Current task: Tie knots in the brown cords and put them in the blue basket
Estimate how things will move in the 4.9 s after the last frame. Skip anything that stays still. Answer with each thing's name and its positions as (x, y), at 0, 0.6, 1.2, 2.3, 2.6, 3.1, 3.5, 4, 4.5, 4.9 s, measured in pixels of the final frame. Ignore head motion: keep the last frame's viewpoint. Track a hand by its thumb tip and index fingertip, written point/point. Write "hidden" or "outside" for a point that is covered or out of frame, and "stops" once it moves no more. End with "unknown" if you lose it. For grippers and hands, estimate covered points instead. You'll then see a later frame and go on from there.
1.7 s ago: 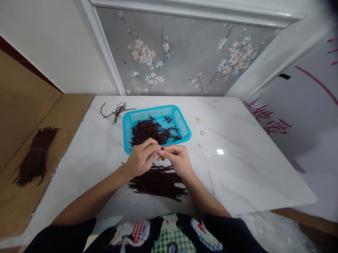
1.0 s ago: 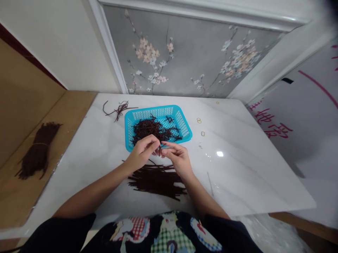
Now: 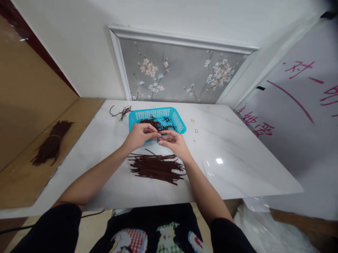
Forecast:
brown cord: (159, 138) (159, 139) (152, 144) (147, 148) (148, 150) (148, 148) (147, 147) (146, 145) (146, 143) (142, 139)
left hand: (161, 134)/(157, 133) (162, 133)/(157, 136) (152, 143)/(150, 142) (147, 152)/(146, 149) (149, 152)/(148, 150) (147, 148)/(147, 148) (145, 148)/(147, 148) (145, 147)/(146, 148) (142, 144)/(143, 144) (140, 140)/(141, 138)
right hand: (160, 143)/(160, 134) (158, 140)/(159, 138) (152, 147)/(154, 145) (148, 150)/(148, 147) (148, 148)/(149, 148) (147, 155)/(148, 148) (148, 149)/(149, 147) (148, 147)/(148, 145) (150, 144)/(157, 127) (156, 155)/(157, 156)

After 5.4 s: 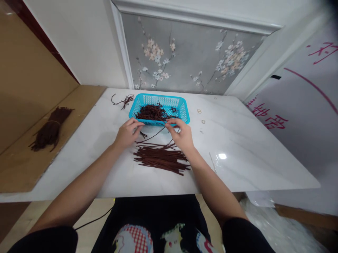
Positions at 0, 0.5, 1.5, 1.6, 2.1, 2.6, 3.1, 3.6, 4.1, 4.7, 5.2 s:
blue plastic basket: (160, 110) (159, 110) (150, 117) stops
brown cord: (155, 135) (156, 133) (152, 137) (152, 134) (150, 133) (151, 131) (151, 136) (147, 135) (157, 135) (150, 137) (150, 141)
left hand: (141, 127)/(145, 125) (139, 123)/(140, 122) (147, 136)/(149, 135) (145, 135)/(149, 133) (145, 134)/(146, 132) (147, 132)/(145, 129) (148, 133)/(144, 131) (139, 129)/(136, 128) (149, 136)/(146, 135) (147, 139)/(148, 134) (150, 141)/(151, 139)
right hand: (167, 124)/(167, 125) (172, 124)/(170, 125) (158, 136)/(154, 129) (159, 135)/(158, 135) (153, 136)/(153, 141) (158, 133)/(157, 134) (156, 135)/(159, 136) (152, 140)/(153, 143) (160, 130)/(160, 134) (151, 137)/(151, 134) (149, 142)/(148, 135)

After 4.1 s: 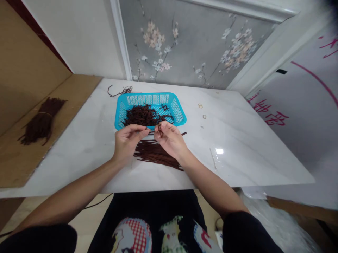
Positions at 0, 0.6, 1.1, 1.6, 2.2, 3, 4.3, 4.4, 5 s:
brown cord: (158, 129) (150, 132) (150, 136) (151, 133) (153, 135) stops
left hand: (149, 131)/(146, 129) (147, 134)/(148, 129) (150, 136)/(151, 134) (153, 135)/(151, 132) (147, 136)/(152, 136) (152, 131)/(149, 137) (148, 137)/(150, 136) stops
right hand: (162, 125)/(161, 129) (152, 132)/(151, 128) (149, 137)/(148, 130) (151, 134)/(149, 130) (153, 133)/(153, 131) (153, 133)/(155, 130) (152, 133)/(152, 132) (153, 134)/(153, 133) (155, 133)/(155, 132)

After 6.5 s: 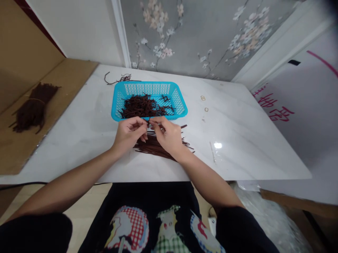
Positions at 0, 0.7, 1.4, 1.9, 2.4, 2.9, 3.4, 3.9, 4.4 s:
left hand: (147, 126)/(147, 128) (149, 126)/(148, 128) (148, 127)/(147, 125) (145, 119)/(144, 117) (146, 127)/(148, 126) (146, 126)/(145, 128) (144, 124)/(143, 126) (147, 123)/(147, 124) (145, 122)/(143, 128)
right hand: (153, 123)/(149, 121) (150, 124)/(149, 121) (149, 129)/(150, 126) (149, 128)/(151, 125) (150, 122)/(153, 123) (150, 120)/(152, 122) (151, 120)/(152, 122) (151, 120)/(153, 122) (146, 125)/(145, 123)

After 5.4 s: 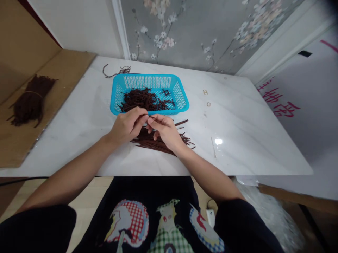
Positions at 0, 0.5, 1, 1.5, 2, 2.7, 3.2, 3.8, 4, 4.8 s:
blue plastic basket: (149, 93) (149, 93) (149, 93) (149, 93) (149, 93) (149, 93) (149, 93) (145, 92) (146, 92) (163, 94)
brown cord: (148, 117) (146, 119) (149, 117) (147, 117) (150, 115) (150, 115) (156, 117) (181, 103) (184, 98) hidden
left hand: (146, 119)/(148, 116) (145, 118)/(144, 120) (143, 121)/(148, 121) (142, 117)/(145, 117) (148, 118)/(149, 114) (150, 115)/(150, 118) (153, 117)/(151, 121) (181, 102)/(175, 104) (183, 96)/(176, 99) (155, 110)/(152, 115)
right hand: (147, 119)/(147, 122) (144, 119)/(145, 125) (148, 116)/(149, 125) (150, 114)/(151, 123) (155, 109)/(147, 119) (151, 113)/(148, 115) (161, 105)/(159, 110) (191, 92)/(182, 102) (200, 86)/(186, 95) (153, 119)/(154, 120)

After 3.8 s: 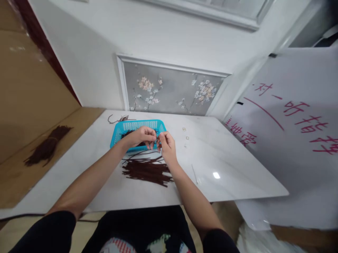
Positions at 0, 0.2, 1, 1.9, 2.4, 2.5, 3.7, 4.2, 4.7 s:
blue plastic basket: (137, 134) (138, 133) (152, 133) stops
left hand: (158, 139)/(155, 141) (159, 135)/(156, 137) (144, 145)/(142, 149) (142, 155)/(141, 156) (141, 154)/(140, 157) (140, 154)/(140, 157) (136, 149)/(137, 154) (135, 149)/(137, 143) (137, 152)/(138, 150)
right hand: (162, 133)/(160, 139) (167, 130)/(162, 135) (142, 152)/(143, 153) (140, 158)/(140, 161) (142, 152)/(146, 152) (142, 151)/(144, 145) (141, 151)/(141, 153) (141, 151)/(139, 151) (140, 152)/(137, 153)

